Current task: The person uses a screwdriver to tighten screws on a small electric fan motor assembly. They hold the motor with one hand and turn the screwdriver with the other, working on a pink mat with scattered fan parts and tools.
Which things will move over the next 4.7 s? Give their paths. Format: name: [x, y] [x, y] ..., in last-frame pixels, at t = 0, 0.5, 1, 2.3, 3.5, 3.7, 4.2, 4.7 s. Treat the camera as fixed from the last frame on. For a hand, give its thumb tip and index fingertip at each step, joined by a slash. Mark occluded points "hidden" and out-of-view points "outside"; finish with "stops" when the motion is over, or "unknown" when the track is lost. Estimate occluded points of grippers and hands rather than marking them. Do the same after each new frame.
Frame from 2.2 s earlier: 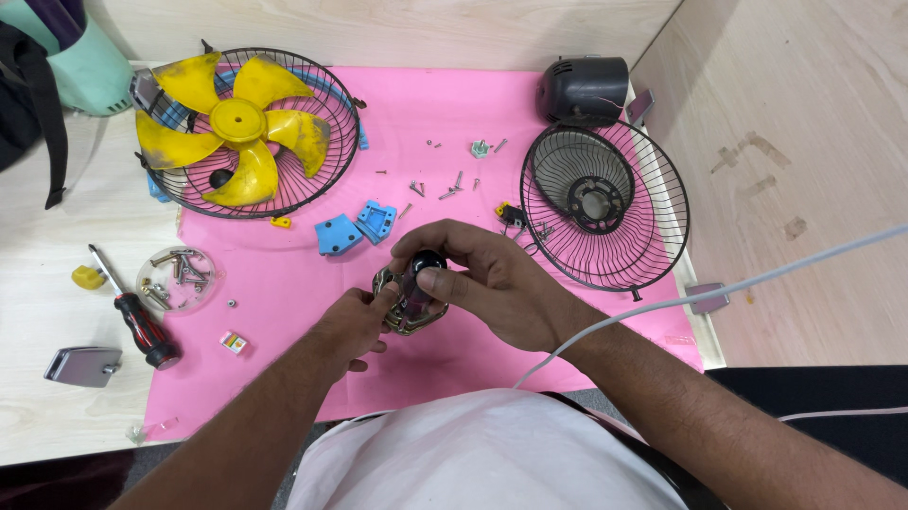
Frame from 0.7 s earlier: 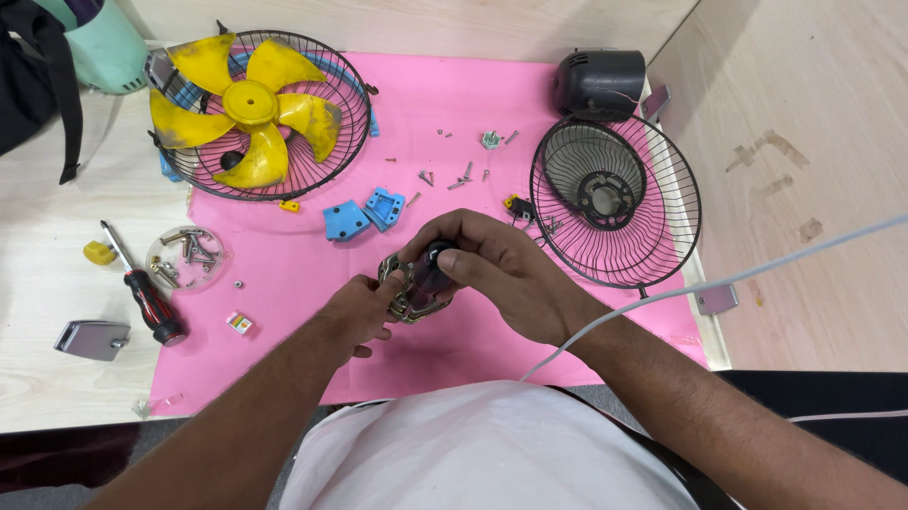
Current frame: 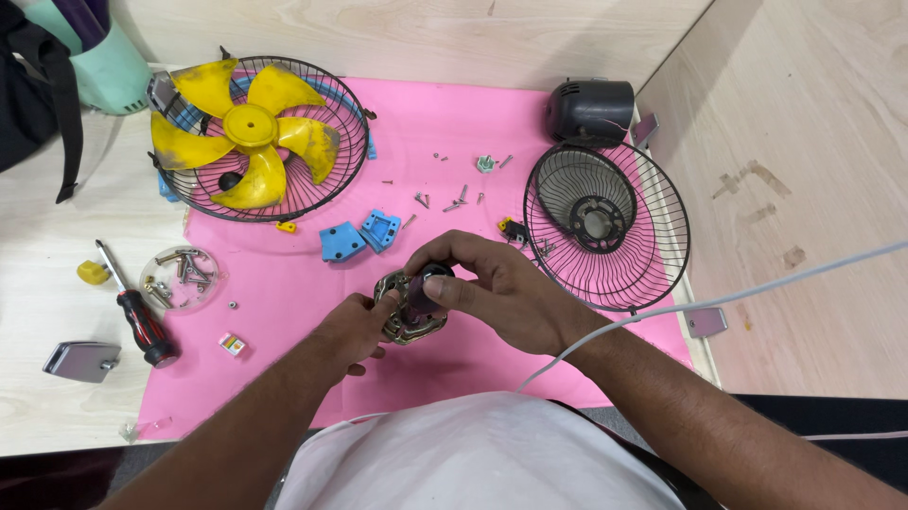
right hand: [433, 285]/[413, 275] [442, 285]/[402, 290] [432, 287]/[399, 283] stops

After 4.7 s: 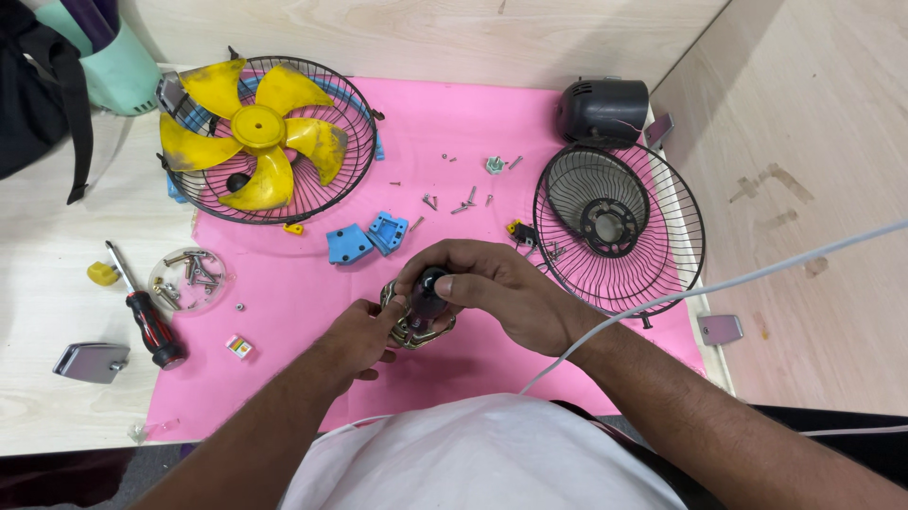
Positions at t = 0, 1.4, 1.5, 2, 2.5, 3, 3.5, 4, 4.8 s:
clear round dish of screws: [189, 280] [189, 280] [189, 280] [199, 284] [245, 289] stops
left hand: [402, 298]/[387, 317] [333, 293]/[306, 288] [313, 303]/[277, 288] [293, 311]/[254, 295] [274, 292]/[236, 276] [257, 303]/[229, 281] [258, 307]/[221, 275] [255, 308]/[210, 288] [240, 308]/[210, 286]
right hand: [440, 287]/[406, 287] [428, 319]/[411, 297] [428, 318]/[410, 297] [427, 311]/[410, 289] [432, 296]/[416, 277] stops

